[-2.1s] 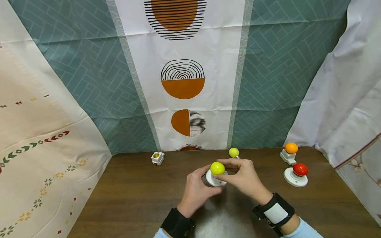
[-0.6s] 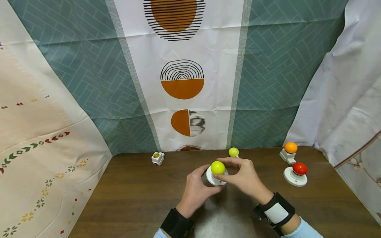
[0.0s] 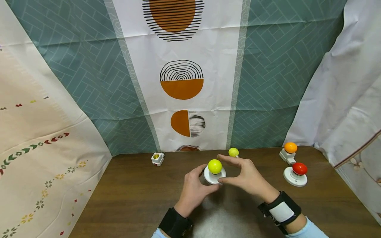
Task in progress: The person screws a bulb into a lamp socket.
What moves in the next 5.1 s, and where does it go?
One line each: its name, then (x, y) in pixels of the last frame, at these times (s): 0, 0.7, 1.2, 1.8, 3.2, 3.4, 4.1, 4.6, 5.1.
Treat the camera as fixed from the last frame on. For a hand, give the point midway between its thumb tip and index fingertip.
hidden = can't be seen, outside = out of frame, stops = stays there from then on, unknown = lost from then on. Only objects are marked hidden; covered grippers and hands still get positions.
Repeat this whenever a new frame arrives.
yellow-green bulb: (215, 167) (216, 168) (220, 172) (221, 176) (259, 147) (261, 147) (267, 150) stops
round white lamp socket: (215, 176) (216, 177) (219, 180) (220, 184) (254, 151) (257, 152) (263, 156) stops
left hand: (213, 175) (215, 175) (218, 179) (218, 182) (200, 169) (199, 169) (201, 172) stops
right hand: (218, 169) (221, 175) (218, 180) (217, 183) (252, 154) (256, 155) (263, 161) stops

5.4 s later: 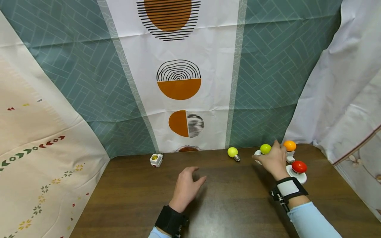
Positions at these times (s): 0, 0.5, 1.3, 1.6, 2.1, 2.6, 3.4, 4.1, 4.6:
square white plug-in socket: (156, 160) (156, 160) (156, 160) (156, 160) (158, 158) (158, 158) (161, 159) (181, 161) (204, 169)
left hand: (200, 173) (201, 172) (181, 161) (166, 156) (156, 156) (156, 159) (158, 161) (179, 162) (201, 170)
right hand: (264, 148) (238, 153) (233, 167) (235, 167) (236, 166) (237, 165) (238, 162) (237, 157) (231, 153)

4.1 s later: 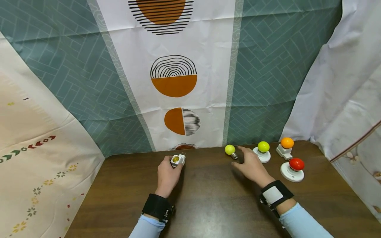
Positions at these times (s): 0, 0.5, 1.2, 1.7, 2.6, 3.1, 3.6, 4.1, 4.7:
square white plug-in socket: (177, 161) (200, 168) (205, 173) (205, 174) (209, 173) (212, 174) stops
yellow bulb: (230, 150) (230, 150) (230, 152) (231, 159) (232, 154) (229, 153) (223, 154) (214, 163) (212, 167)
left hand: (175, 161) (198, 169) (203, 173) (203, 174) (207, 174) (209, 175) (210, 175) stops
right hand: (234, 155) (229, 151) (227, 154) (228, 160) (228, 153) (225, 153) (219, 154) (211, 163) (209, 168)

